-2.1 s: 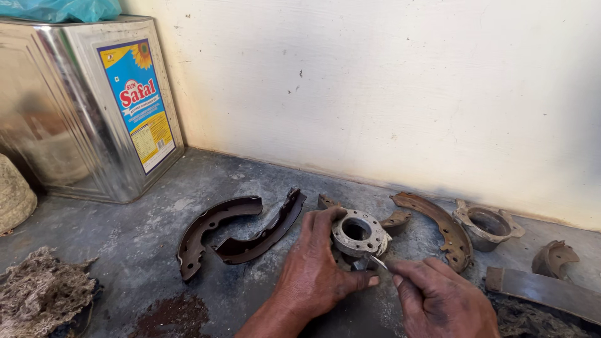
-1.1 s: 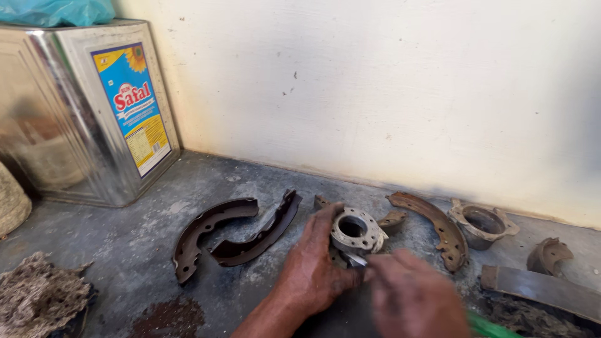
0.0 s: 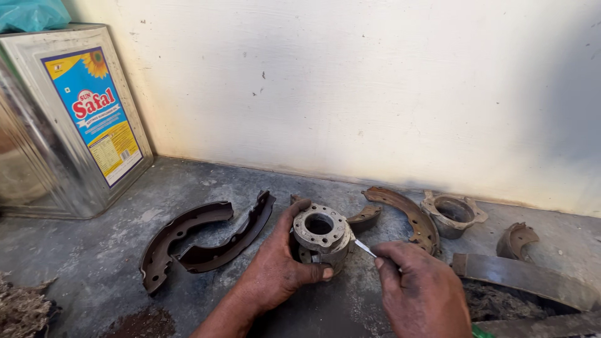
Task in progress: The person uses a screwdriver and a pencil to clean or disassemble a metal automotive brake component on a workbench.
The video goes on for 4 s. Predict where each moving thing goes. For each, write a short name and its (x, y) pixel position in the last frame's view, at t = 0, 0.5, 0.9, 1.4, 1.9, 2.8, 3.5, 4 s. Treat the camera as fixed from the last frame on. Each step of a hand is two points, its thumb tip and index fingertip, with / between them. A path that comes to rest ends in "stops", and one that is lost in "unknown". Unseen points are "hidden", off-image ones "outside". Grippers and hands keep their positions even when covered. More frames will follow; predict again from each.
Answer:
screwdriver with green handle and yellow shaft: (367, 250) (377, 252) (373, 258) (371, 256) (371, 255) (361, 241) (359, 274) (365, 258)
left hand: (334, 275)/(305, 201) (335, 276)/(307, 210) (345, 278)/(295, 224) (350, 266)/(295, 193) (347, 270)/(292, 191) (344, 280)/(300, 201) (342, 275)/(299, 201) (330, 273)/(300, 199)
right hand: (380, 262)/(378, 254) (386, 264)/(384, 256) (382, 269)/(382, 259) (382, 270)/(381, 265) (382, 268)/(381, 257) (380, 254)/(372, 255) (371, 289)/(368, 269) (378, 269)/(374, 254)

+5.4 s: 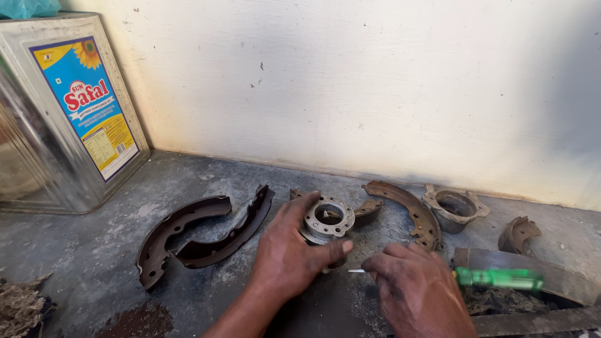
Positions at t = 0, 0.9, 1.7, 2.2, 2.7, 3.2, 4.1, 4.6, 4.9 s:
grey cast metal housing: (329, 223) (314, 241) (313, 236) stops
screwdriver with green handle and yellow shaft: (361, 271) (347, 253) (314, 242) (330, 246) (329, 269) (318, 251) (337, 261) (339, 251) (336, 260)
left hand: (353, 251)/(312, 198) (298, 215)/(312, 202) (291, 201)/(296, 191) (280, 204)/(293, 198) (275, 200)/(287, 208) (271, 202)/(283, 208) (280, 200)/(288, 200) stops
right hand: (377, 275)/(363, 270) (366, 276)/(349, 268) (342, 270)/(328, 251) (353, 268)/(344, 248) (354, 285)/(339, 277) (336, 273)/(328, 261) (355, 283)/(341, 267) (361, 269)/(351, 264) (352, 272)/(346, 269)

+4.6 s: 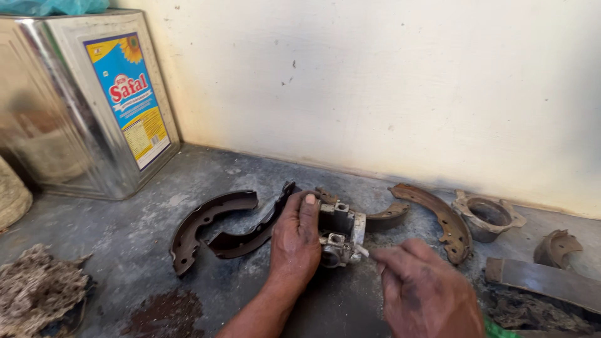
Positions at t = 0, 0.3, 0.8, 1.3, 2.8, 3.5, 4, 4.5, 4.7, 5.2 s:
screwdriver with green handle and yellow shaft: (364, 252) (362, 261) (360, 252) (358, 253) (357, 251) (353, 277) (358, 258) (339, 252) (348, 259) (339, 255)
left hand: (311, 197)/(315, 201) (308, 197)/(316, 199) (316, 199)/(320, 198) (317, 200)/(318, 198) (313, 198)/(317, 199) (290, 198)/(304, 201) (323, 209)/(307, 208) (312, 215)/(311, 215) stops
right hand: (387, 272)/(376, 266) (378, 274)/(371, 270) (378, 271)/(370, 262) (381, 273)/(366, 264) (374, 267)/(364, 260) (375, 293)/(356, 284) (373, 277)/(369, 265) (355, 275)/(352, 255) (361, 277)/(355, 261) (359, 273)/(354, 259)

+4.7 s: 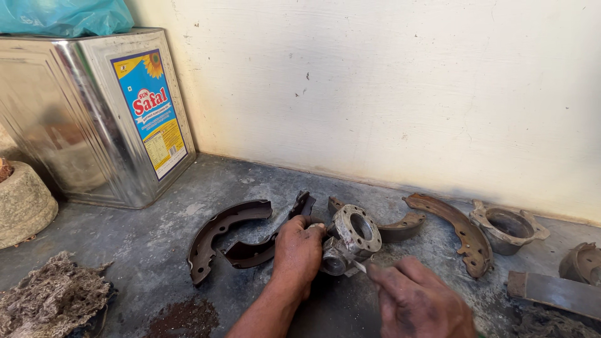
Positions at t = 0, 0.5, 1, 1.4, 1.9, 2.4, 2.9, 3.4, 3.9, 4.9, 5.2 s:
grey cast metal housing: (348, 240) (350, 241) (350, 236) (349, 237) (348, 242) (348, 246) (348, 244) (352, 246) (352, 245) (353, 245) (353, 252)
screwdriver with green handle and yellow shaft: (362, 268) (353, 263) (359, 260) (376, 255) (368, 248) (366, 252) (368, 250) (369, 253) (373, 245) (359, 248) (399, 254)
left hand: (320, 224)/(324, 227) (324, 225)/(323, 224) (322, 224)/(324, 222) (322, 230)/(330, 227) (324, 240)/(337, 231) (323, 242)/(336, 235) (323, 240)/(336, 233) (326, 239)/(339, 234) (324, 242)/(336, 234) (328, 241)/(339, 232) (332, 240)/(343, 237)
right hand: (375, 286)/(368, 270) (374, 282)/(368, 267) (373, 276)/(366, 261) (388, 271)/(387, 261) (380, 266)/(375, 250) (382, 267)/(376, 256) (387, 268)/(383, 255) (388, 275)/(382, 265) (390, 263)/(386, 251) (375, 268)/(364, 255) (417, 268)/(408, 258)

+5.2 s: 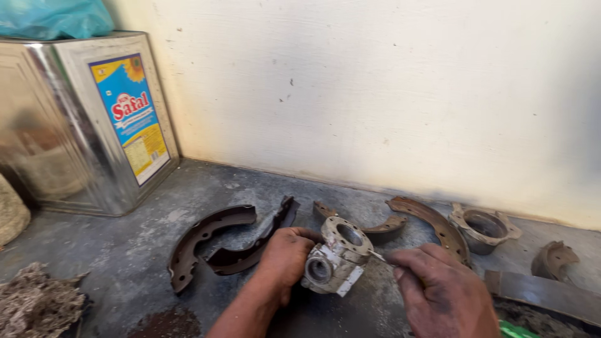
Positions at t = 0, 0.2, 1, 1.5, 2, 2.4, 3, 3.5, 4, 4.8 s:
screwdriver with green handle and yellow shaft: (379, 257) (383, 266) (369, 265) (355, 257) (358, 261) (367, 251) (358, 253) (363, 257) (356, 267) (479, 280)
left hand: (315, 244)/(326, 241) (312, 245)/(325, 242) (315, 247)/(327, 242) (316, 243)/(326, 240) (314, 245)/(324, 240) (302, 234)/(312, 225) (307, 230)/(317, 223) (313, 230)/(321, 224) (313, 225)/(307, 213) (313, 221)/(317, 220)
right hand: (397, 270)/(388, 261) (404, 280)/(397, 272) (394, 279)/(385, 271) (377, 278)/(371, 264) (372, 276)/(365, 269) (383, 267)/(380, 255) (382, 273)/(375, 262) (377, 272)/(374, 260) (372, 277)/(361, 268) (478, 232)/(483, 210)

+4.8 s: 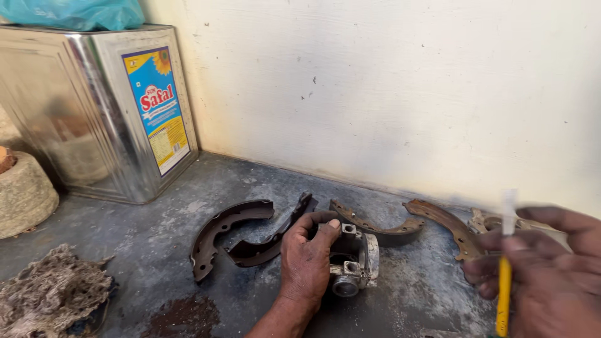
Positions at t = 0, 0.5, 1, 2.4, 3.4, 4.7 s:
screwdriver with green handle and yellow shaft: (504, 291) (458, 305) (519, 278) (433, 321) (412, 337) (401, 334)
left hand: (334, 221)/(337, 219) (336, 222)/(341, 221) (336, 223)/(341, 220) (338, 235)/(343, 226) (338, 245)/(339, 232) (333, 219)/(342, 228)
right hand: (506, 241)/(512, 219) (463, 286)/(447, 260) (467, 259)/(463, 254) (385, 298)/(390, 294) (381, 313)/(387, 316) (381, 307)/(384, 311)

